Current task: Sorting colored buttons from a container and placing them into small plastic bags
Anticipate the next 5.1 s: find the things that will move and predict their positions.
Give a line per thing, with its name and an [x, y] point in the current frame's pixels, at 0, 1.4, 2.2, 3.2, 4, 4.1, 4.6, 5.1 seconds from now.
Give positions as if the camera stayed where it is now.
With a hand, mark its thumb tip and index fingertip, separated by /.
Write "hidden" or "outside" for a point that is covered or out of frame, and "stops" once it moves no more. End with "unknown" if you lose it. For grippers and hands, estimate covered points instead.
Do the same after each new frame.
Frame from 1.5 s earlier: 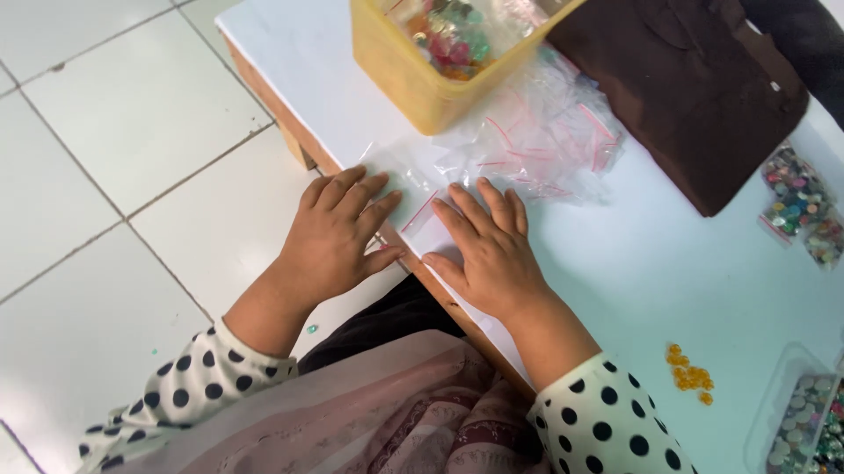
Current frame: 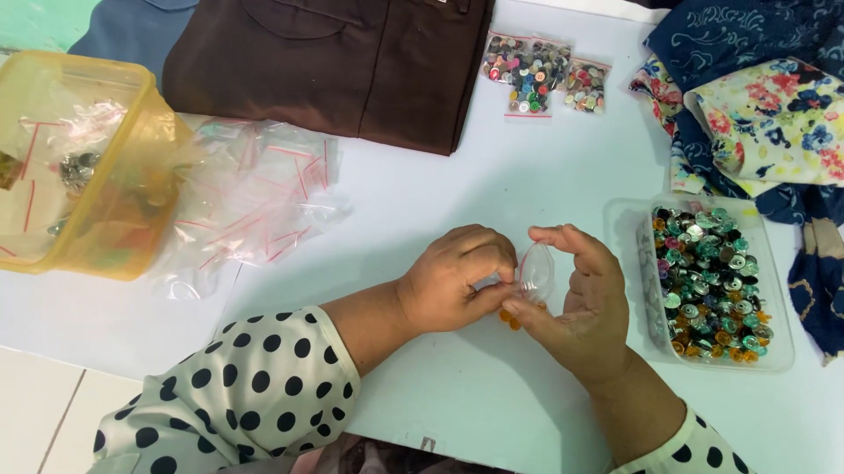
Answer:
small clear zip bag with red seal: [533, 274] [516, 281] [508, 285] [497, 242] [507, 281] [510, 272] [494, 247] [496, 255]
orange button: hidden hidden hidden [537, 310] [528, 283] hidden hidden hidden
left hand: [520, 282]/[511, 279] [489, 233]/[510, 232] [510, 299]/[526, 248] [506, 267]/[509, 212] [510, 307]/[528, 259] [509, 292]/[525, 245] [504, 273]/[509, 225] [505, 285]/[512, 231]
right hand: [506, 306]/[570, 230] [522, 318]/[560, 255] [494, 315]/[539, 270] [536, 319]/[544, 315] [532, 293]/[540, 277] [549, 286]/[552, 281] [530, 310]/[504, 308] [562, 274]/[550, 268]

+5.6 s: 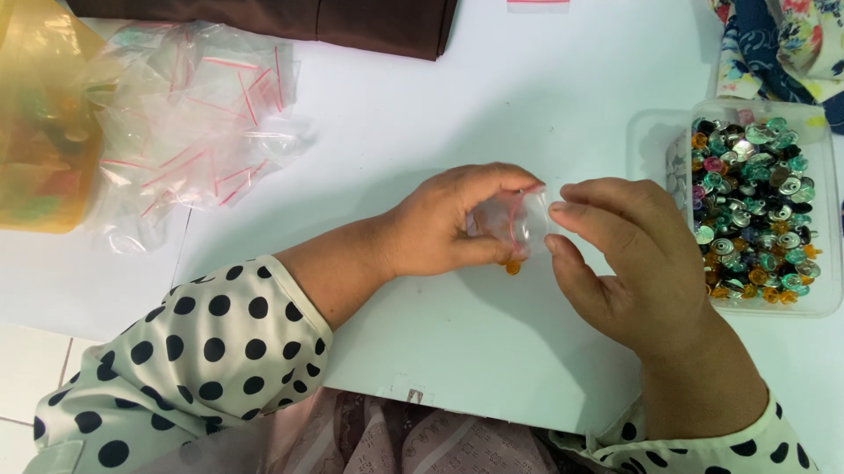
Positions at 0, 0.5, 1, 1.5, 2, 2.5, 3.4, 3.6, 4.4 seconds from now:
small clear zip bag with red seal: [510, 220] [498, 180] [492, 171] [496, 177] [502, 197] [504, 194] [510, 220] [496, 181] [479, 161]
orange button: [522, 259] [522, 259] [522, 259] [515, 257] [563, 230] hidden hidden hidden hidden
orange button: [502, 260] [502, 260] [502, 260] [502, 260] [502, 260] [502, 260] [542, 229] hidden hidden
left hand: [520, 250]/[540, 190] [510, 218]/[515, 149] [506, 208]/[509, 142] [510, 212]/[513, 148] [508, 229]/[519, 165] [514, 232]/[523, 162] [520, 250]/[534, 189] [513, 219]/[514, 153] [504, 192]/[494, 129]
right hand: [556, 234]/[559, 210] [512, 279]/[521, 256] [532, 252]/[522, 250] [522, 256]/[513, 254] [572, 223]/[572, 224] [564, 217]/[558, 218] [553, 234]/[556, 216] [556, 224]/[562, 195] [507, 245]/[495, 247]

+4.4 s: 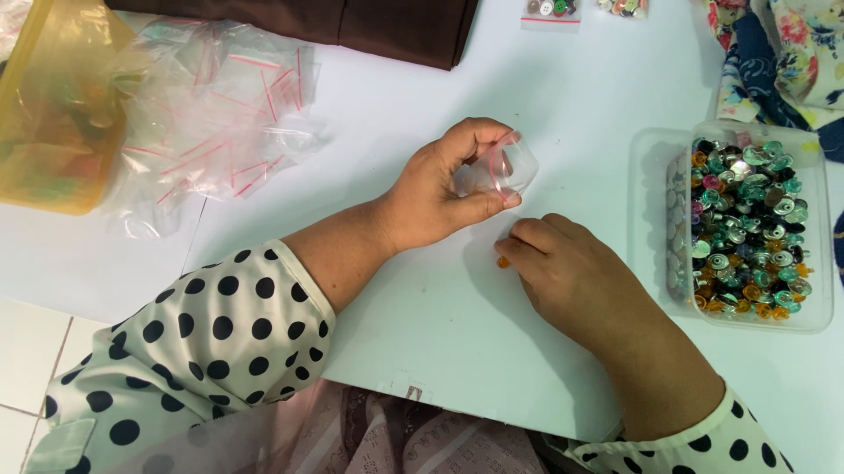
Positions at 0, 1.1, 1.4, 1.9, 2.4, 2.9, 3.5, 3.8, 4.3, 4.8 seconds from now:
small clear zip bag with red seal: [497, 169] [512, 191] [512, 206] [503, 190] [518, 231] [524, 235] [533, 228] [540, 238] [535, 232] [549, 238]
left hand: [519, 199]/[514, 139] [525, 226]/[530, 158] [521, 232]/[527, 166] [512, 217]/[520, 165] [518, 259]/[534, 206] [527, 254]/[544, 217] [522, 235]/[546, 220] [512, 232]/[547, 223] [506, 218]/[527, 221] [501, 250]/[510, 242]
right hand: [518, 250]/[506, 252] [579, 236]/[572, 227] [507, 272]/[478, 254] [584, 238]/[561, 241] [586, 250]/[537, 240] [552, 237]/[554, 236] [566, 224]/[571, 221] [581, 226]/[586, 227] [575, 227]/[577, 232] [536, 248]/[546, 220]

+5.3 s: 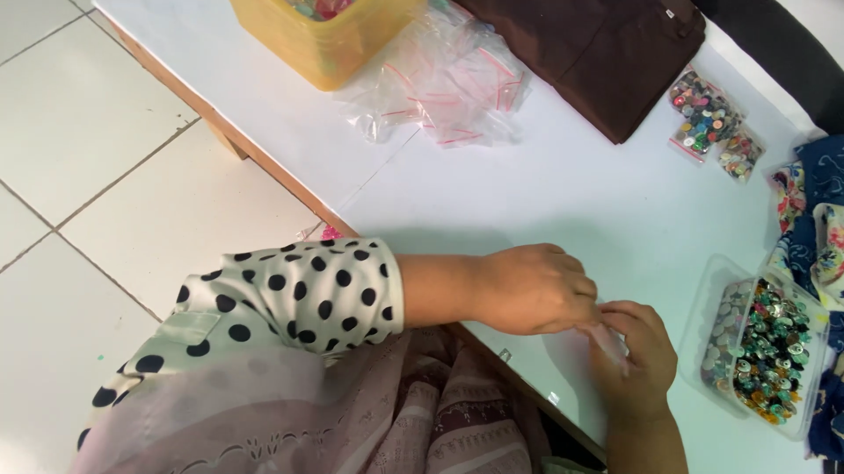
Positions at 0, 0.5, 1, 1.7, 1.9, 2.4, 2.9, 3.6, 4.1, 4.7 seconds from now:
small clear zip bag with red seal: [607, 341] [494, 316] [450, 160] outside outside hidden hidden hidden hidden hidden
left hand: [583, 327]/[587, 320] [460, 319]/[472, 297] [358, 92]/[383, 91] [414, 192]/[429, 155] [484, 245]/[501, 236] [777, 340]/[809, 364] [769, 381]/[812, 357] [678, 369]/[770, 358] stops
right hand: [586, 322]/[597, 320] [495, 324]/[492, 315] [428, 144]/[433, 135] [438, 129]/[431, 125] [514, 203]/[500, 202] [777, 340]/[780, 336] outside [806, 389]/[780, 353] [790, 355]/[786, 332] [791, 331]/[802, 302]

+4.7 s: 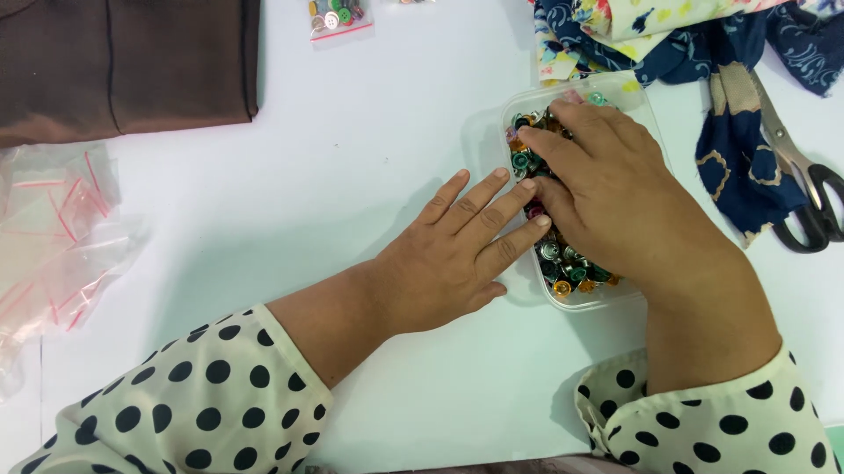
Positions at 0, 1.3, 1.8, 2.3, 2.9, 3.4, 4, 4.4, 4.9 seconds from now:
left hand: [498, 289]/[544, 222] [497, 288]/[538, 224] [500, 291]/[540, 223] [496, 291]/[539, 223] [508, 260]/[535, 237] [494, 258]/[500, 261] [495, 254]/[497, 259] [489, 251]/[489, 259] [314, 309]/[319, 313]
right hand: [542, 176]/[526, 131] [608, 194]/[563, 180] [595, 222]/[557, 217] [622, 193]/[603, 179] [592, 192]/[576, 181] [535, 275]/[536, 249] [604, 246]/[589, 220] [597, 232]/[595, 227] [380, 318]/[369, 322]

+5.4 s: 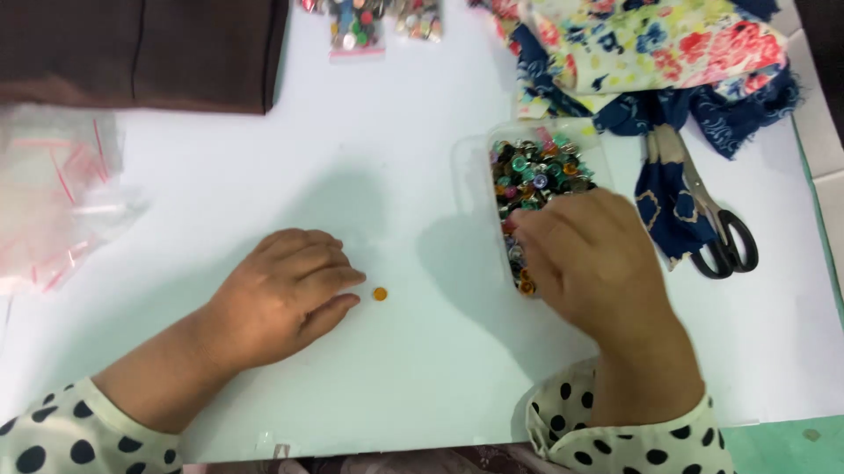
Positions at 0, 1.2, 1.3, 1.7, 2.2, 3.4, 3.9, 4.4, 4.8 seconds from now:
orange button: hidden [605, 227] [615, 222] [494, 287] [370, 272] [378, 277] hidden hidden hidden
orange button: hidden hidden hidden [366, 249] [343, 272] hidden hidden hidden hidden
left hand: [356, 295]/[356, 279] [512, 253]/[520, 260] [525, 246]/[540, 256] [354, 249]/[351, 241] [340, 269]/[330, 268] [363, 265]/[370, 243] [497, 261]/[503, 253] [497, 210]/[493, 230] [492, 220]/[496, 238]
right hand: [523, 228]/[525, 223] [620, 233]/[613, 229] [618, 227]/[619, 222] [501, 277]/[499, 285] [373, 274]/[369, 263] [524, 266]/[516, 252] [550, 228]/[546, 235] [546, 221]/[550, 231] [548, 226]/[553, 233]

